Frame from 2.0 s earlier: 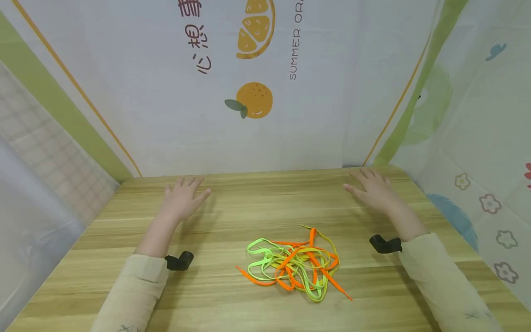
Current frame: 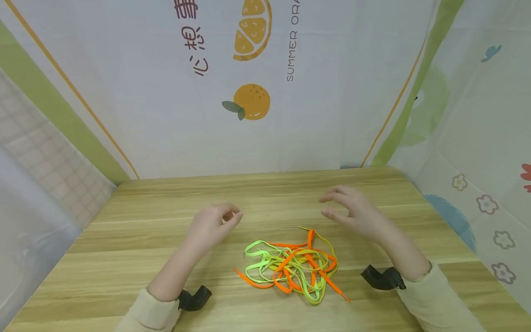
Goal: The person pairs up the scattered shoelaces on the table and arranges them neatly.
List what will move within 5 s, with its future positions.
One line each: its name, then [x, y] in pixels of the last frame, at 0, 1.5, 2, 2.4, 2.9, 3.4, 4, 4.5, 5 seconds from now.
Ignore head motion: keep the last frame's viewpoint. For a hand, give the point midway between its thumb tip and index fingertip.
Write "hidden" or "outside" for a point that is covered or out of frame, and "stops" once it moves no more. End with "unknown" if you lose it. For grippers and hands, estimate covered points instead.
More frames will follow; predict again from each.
left hand: [237, 216] [268, 259] [275, 274] [274, 279] [272, 280] [269, 280] [269, 277] [275, 276] [275, 268]
right hand: [317, 208] [296, 250] [293, 254] [291, 256] [292, 258] [292, 256] [293, 253] [296, 252] [294, 248]

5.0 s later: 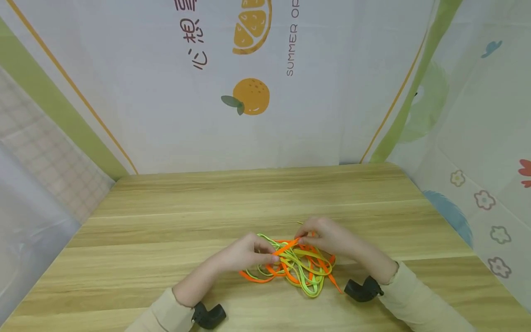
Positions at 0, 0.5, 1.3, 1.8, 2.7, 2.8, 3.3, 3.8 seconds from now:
orange shoelace: [285, 247] [284, 241] [280, 233] [279, 227] [277, 212] [277, 210] [276, 203] [275, 198]
left hand: [274, 263] [270, 254] [261, 242] [250, 239] [238, 224] [234, 221] [222, 215] [213, 210]
right hand: [293, 243] [295, 239] [303, 231] [310, 224] [330, 207] [332, 205] [338, 199] [344, 195]

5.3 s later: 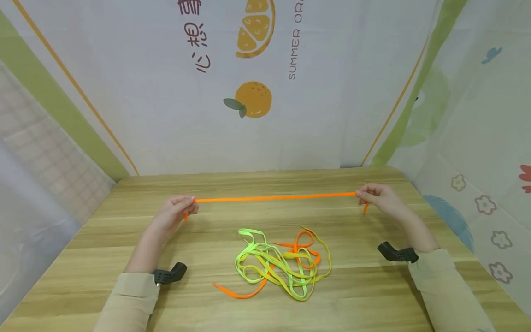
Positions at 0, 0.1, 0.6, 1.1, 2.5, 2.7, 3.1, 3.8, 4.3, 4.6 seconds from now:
left hand: [190, 204] [189, 204] [185, 199] [183, 194] [173, 195] [172, 195] [173, 196] stops
right hand: [354, 195] [354, 195] [354, 191] [357, 189] [361, 180] [360, 181] [359, 183] [358, 185] stops

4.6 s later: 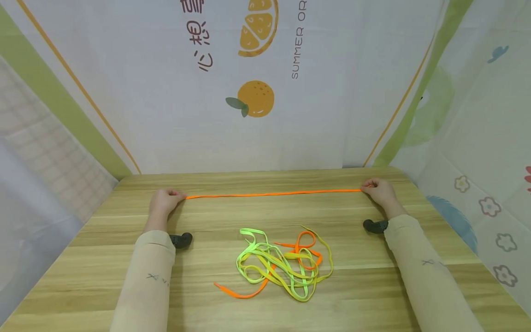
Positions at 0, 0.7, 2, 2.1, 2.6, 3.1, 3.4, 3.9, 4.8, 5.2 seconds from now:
left hand: [178, 197] [177, 196] [184, 186] [187, 183] [209, 184] [230, 192] [243, 198] [260, 211] [286, 238] [290, 243]
right hand: [359, 187] [359, 187] [360, 177] [360, 176] [345, 183] [333, 192] [328, 196] [321, 204] [306, 223] [301, 228]

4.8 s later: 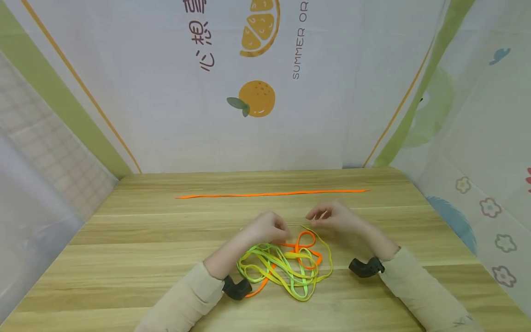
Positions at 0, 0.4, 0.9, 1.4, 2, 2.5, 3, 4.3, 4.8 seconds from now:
orange shoelace: [288, 245] [288, 245] [297, 244] [298, 240] [298, 240] [297, 236] [296, 234] [293, 223] [292, 220]
left hand: [286, 238] [290, 243] [292, 248] [290, 249] [286, 248] [288, 242] [288, 237] [287, 226] [285, 222]
right hand: [306, 222] [302, 228] [299, 233] [298, 234] [300, 235] [302, 235] [303, 234] [308, 228] [309, 224]

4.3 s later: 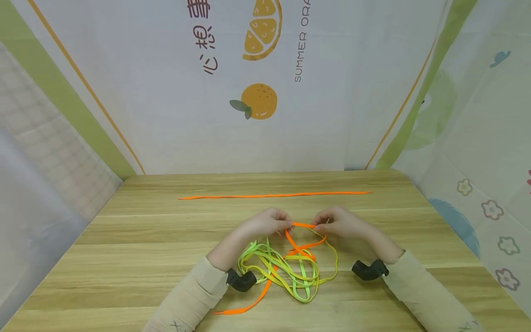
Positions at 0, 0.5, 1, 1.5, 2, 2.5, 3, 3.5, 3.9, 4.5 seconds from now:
orange shoelace: [295, 224] [294, 221] [290, 219] [286, 216] [282, 212] [279, 207] [279, 199] [280, 192] [281, 191] [284, 192]
left hand: [289, 227] [287, 224] [283, 221] [278, 219] [269, 216] [264, 211] [254, 202] [240, 195] [228, 192] [213, 191]
right hand: [310, 229] [311, 226] [313, 222] [318, 219] [326, 213] [334, 207] [342, 202] [348, 197] [352, 195] [357, 193]

